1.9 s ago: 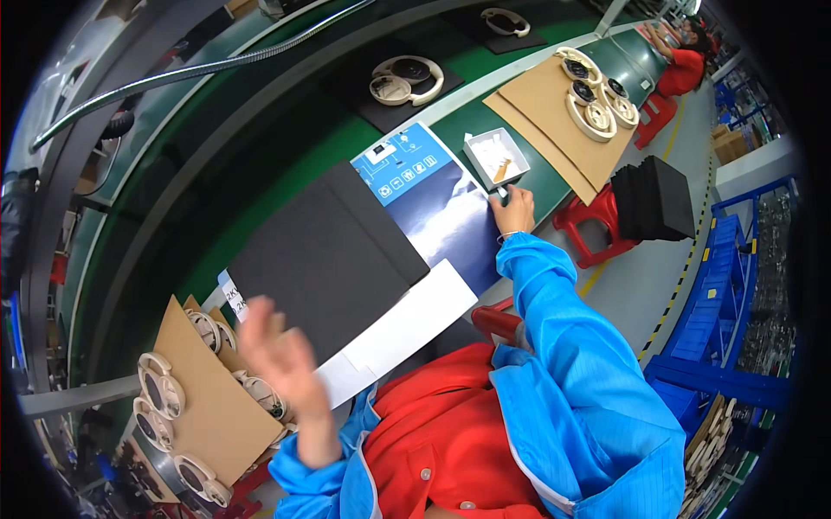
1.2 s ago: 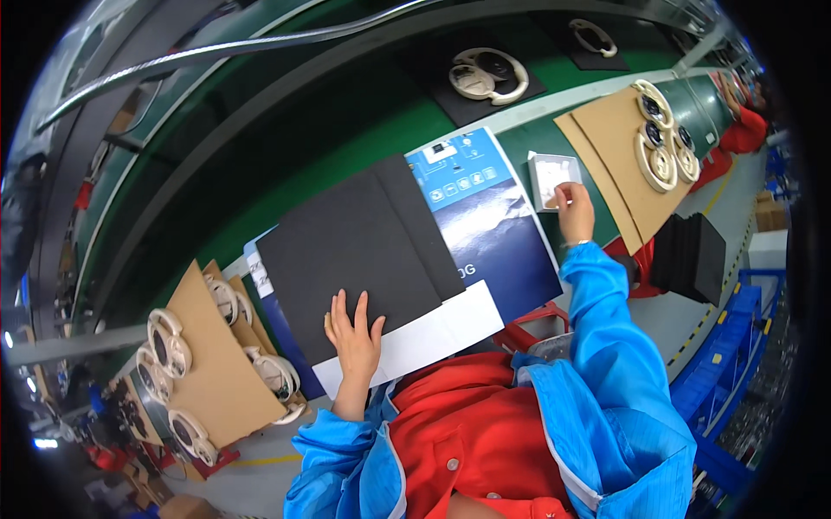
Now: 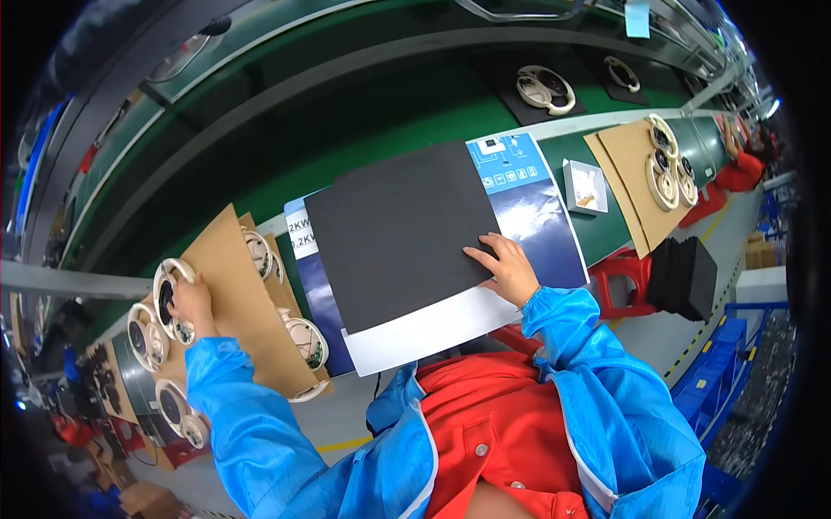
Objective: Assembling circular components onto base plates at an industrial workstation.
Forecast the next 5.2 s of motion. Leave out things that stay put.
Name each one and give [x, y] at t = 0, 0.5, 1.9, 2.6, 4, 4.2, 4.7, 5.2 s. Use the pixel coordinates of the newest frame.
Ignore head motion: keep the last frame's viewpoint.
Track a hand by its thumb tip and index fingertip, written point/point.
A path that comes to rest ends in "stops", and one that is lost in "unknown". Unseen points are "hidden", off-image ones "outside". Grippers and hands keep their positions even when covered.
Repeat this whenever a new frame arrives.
cream headphone frame: [174, 298] [342, 213] [430, 242] [430, 242] [425, 242] [425, 243] [437, 241] [437, 241]
black round speaker plate: [165, 301] [328, 195] [436, 233] [436, 233] [436, 233] [436, 231] [372, 246] [394, 237]
left hand: [199, 275]/[187, 279] [347, 281]/[341, 260] [403, 358]/[392, 354] [463, 319]/[454, 287] [421, 263]/[394, 238] [421, 227]/[400, 197] [355, 252]/[318, 234] [447, 251]/[435, 222]
right hand: [485, 282]/[472, 249] [490, 280]/[482, 242] [451, 331]/[451, 331] [459, 292]/[464, 287] [476, 209]/[470, 198] [446, 205]/[436, 194] [461, 239]/[448, 235] [462, 233]/[461, 225]

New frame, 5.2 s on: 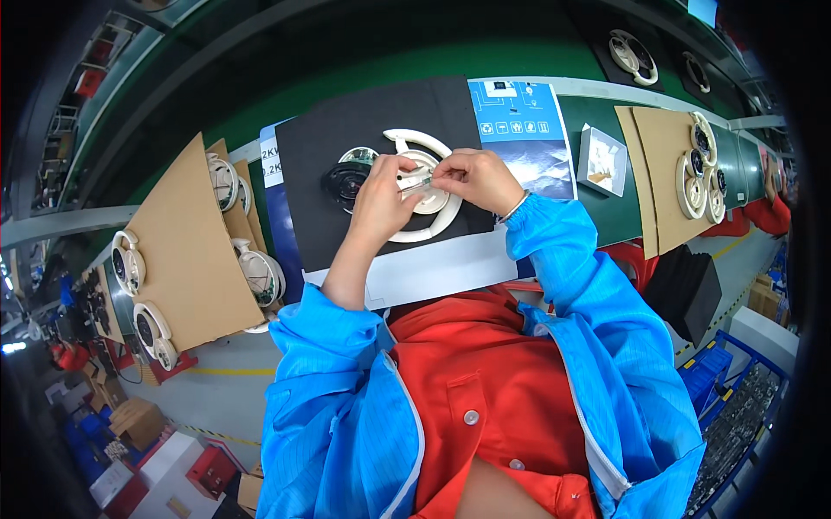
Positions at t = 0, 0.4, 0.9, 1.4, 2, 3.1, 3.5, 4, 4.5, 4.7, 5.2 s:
cream headphone frame: [415, 186] [415, 186] [415, 186] [415, 186] [411, 183] [407, 185] [403, 183] [407, 179] [396, 158] [418, 147] [446, 34]
black round speaker plate: [345, 184] [345, 184] [345, 184] [345, 184] [345, 184] [345, 184] [345, 184] [360, 185] [357, 162] [382, 145] [401, 17]
black foam mat: [386, 174] [386, 174] [386, 174] [386, 174] [386, 174] [386, 174] [385, 171] [377, 170] [372, 156] [390, 151] [414, 47]
left hand: [420, 200]/[411, 166] [417, 188]/[413, 165] [416, 186]/[411, 166] [420, 179]/[411, 168] [403, 200]/[407, 198] [351, 244]/[359, 220] [324, 253]/[295, 241] [306, 249]/[292, 231] [304, 245]/[286, 220] [311, 236]/[300, 207] [371, 251]/[364, 235]
right hand: [440, 183]/[441, 174] [429, 173]/[434, 167] [428, 171]/[434, 166] [429, 171]/[432, 165] [438, 192]/[430, 185] [439, 202]/[428, 184] [437, 196]/[428, 183] [452, 218]/[462, 200] [455, 204]/[466, 180] [481, 198]/[483, 174] [494, 74]/[501, 62]

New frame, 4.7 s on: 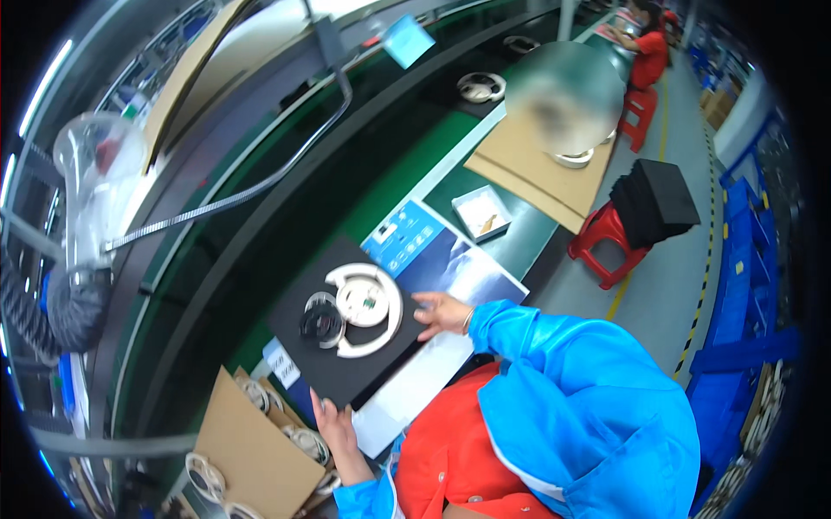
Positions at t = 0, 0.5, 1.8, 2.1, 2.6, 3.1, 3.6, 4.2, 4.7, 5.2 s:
cream headphone frame: [358, 309] [339, 218] [332, 198] stops
black round speaker plate: [321, 324] [307, 233] hidden hidden [312, 197] stops
black foam mat: [347, 322] [324, 242] [345, 193] stops
left hand: [328, 401]/[313, 387] [373, 390]/[362, 383] [415, 419]/[397, 413] [415, 421]/[400, 418] [410, 421]/[397, 426] [408, 416]/[403, 419] [412, 418]/[405, 413] [388, 377]/[385, 375] [392, 356]/[398, 353] [386, 355]/[389, 348]
right hand: [414, 312]/[412, 295] [375, 225]/[377, 211] [438, 371]/[435, 369] [436, 367]/[435, 367] [439, 358]/[437, 356] [440, 363]/[439, 362] [440, 360]/[439, 360] [399, 388]/[403, 383] [405, 358]/[408, 353] [402, 362]/[402, 355]

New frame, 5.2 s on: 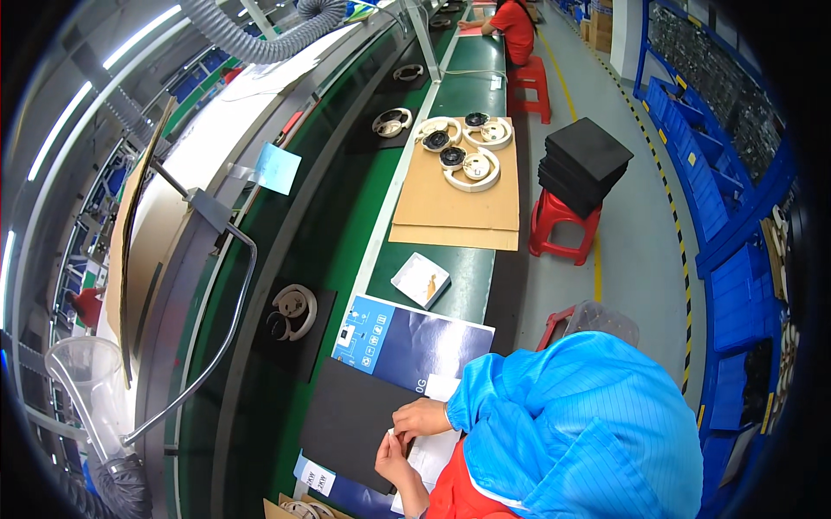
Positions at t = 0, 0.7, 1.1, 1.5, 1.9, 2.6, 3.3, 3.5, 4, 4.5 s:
cream headphone frame: outside outside outside outside outside outside outside outside [348, 493] [375, 436]
black round speaker plate: outside outside outside outside outside outside outside outside [350, 487] [379, 433]
left hand: [392, 437]/[392, 430] [404, 430]/[397, 418] [407, 425]/[402, 412] [411, 416]/[403, 404] [389, 429]/[379, 427] outside outside outside [395, 514]/[386, 503] [394, 441]/[363, 434]
right hand: [406, 438]/[403, 432] [406, 422]/[406, 418] [403, 412]/[410, 414] [405, 402]/[410, 404] [404, 368]/[409, 369] [433, 257]/[424, 249] [393, 454]/[388, 457] [390, 471]/[385, 475] [378, 419]/[374, 418] [400, 377]/[392, 376]

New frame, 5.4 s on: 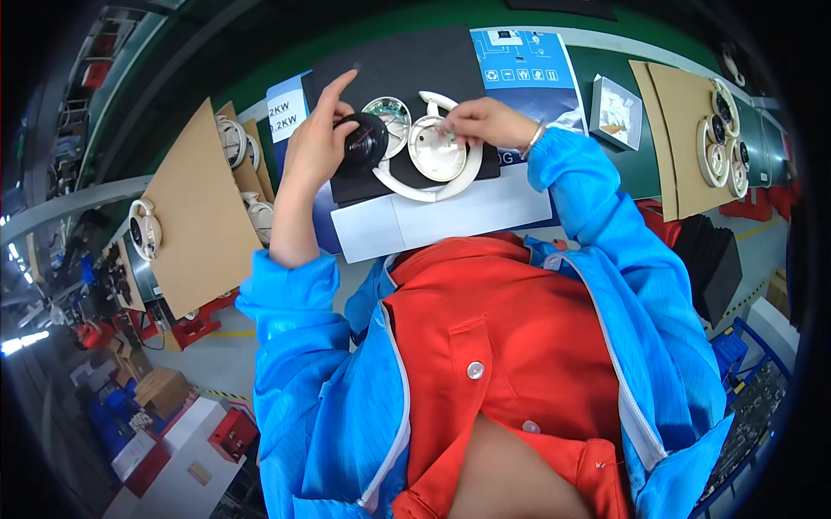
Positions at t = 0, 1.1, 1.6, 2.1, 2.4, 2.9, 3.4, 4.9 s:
cream headphone frame: [426, 145] [426, 145] [426, 145] [429, 145] [427, 147] [426, 146] [423, 145] [402, 110]
black round speaker plate: [362, 139] [365, 130] [365, 130] [365, 130] [365, 130] [365, 130] [365, 130] [355, 95]
black foam mat: [403, 113] [403, 113] [403, 113] [403, 113] [403, 113] [403, 113] [403, 113] [407, 85]
left hand: [354, 128]/[354, 79] [436, 145]/[435, 126] [437, 140]/[435, 127] [426, 144]/[433, 119] [425, 151]/[436, 122] [425, 146]/[431, 122] [367, 169]/[357, 152] [326, 179]/[321, 160]
right hand: [446, 128]/[444, 137] [449, 129]/[454, 126] [448, 130]/[454, 127] [457, 152]/[454, 145] [455, 157]/[451, 150] [455, 154]/[452, 151] [452, 162]/[446, 149] [497, 125]/[489, 112]

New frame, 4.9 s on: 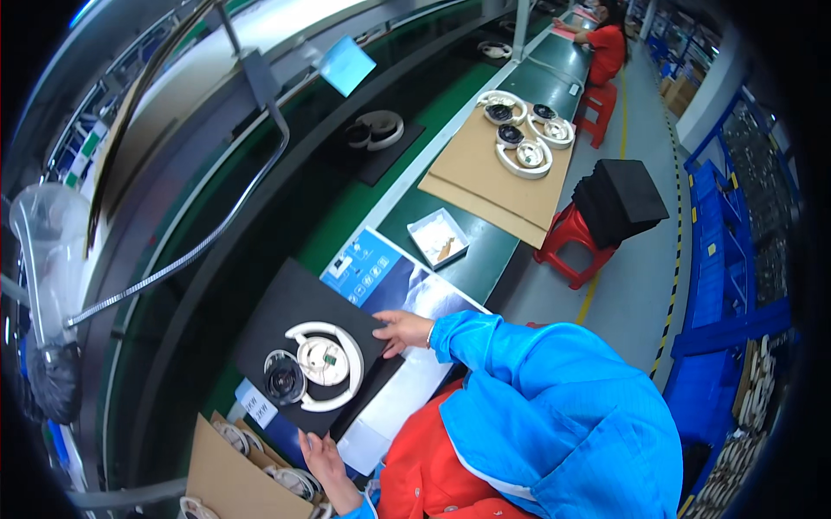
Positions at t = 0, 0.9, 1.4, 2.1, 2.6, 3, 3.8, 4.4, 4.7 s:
cream headphone frame: [319, 366] [321, 325] [283, 309] [227, 337] [239, 337] stops
black round speaker plate: [283, 380] [282, 331] [249, 320] [203, 342] hidden hidden [214, 338] [214, 338] hidden
black foam mat: [310, 348] [317, 314] [283, 305] [235, 334] hidden hidden [245, 334] stops
left hand: [310, 435]/[300, 425] [354, 414]/[341, 403] [367, 410]/[352, 396] [364, 419]/[355, 403] [397, 437]/[381, 430] [391, 434]/[363, 427] [382, 433]/[366, 425] [381, 429]/[359, 431] [375, 430]/[356, 419]
right hand: [372, 333]/[366, 325] [387, 305]/[377, 295] [345, 278]/[336, 272] [268, 312]/[272, 296] [400, 401]/[398, 400] [404, 401]/[400, 399] [408, 406]/[407, 404] [407, 401]/[408, 399] [409, 399]/[407, 396]

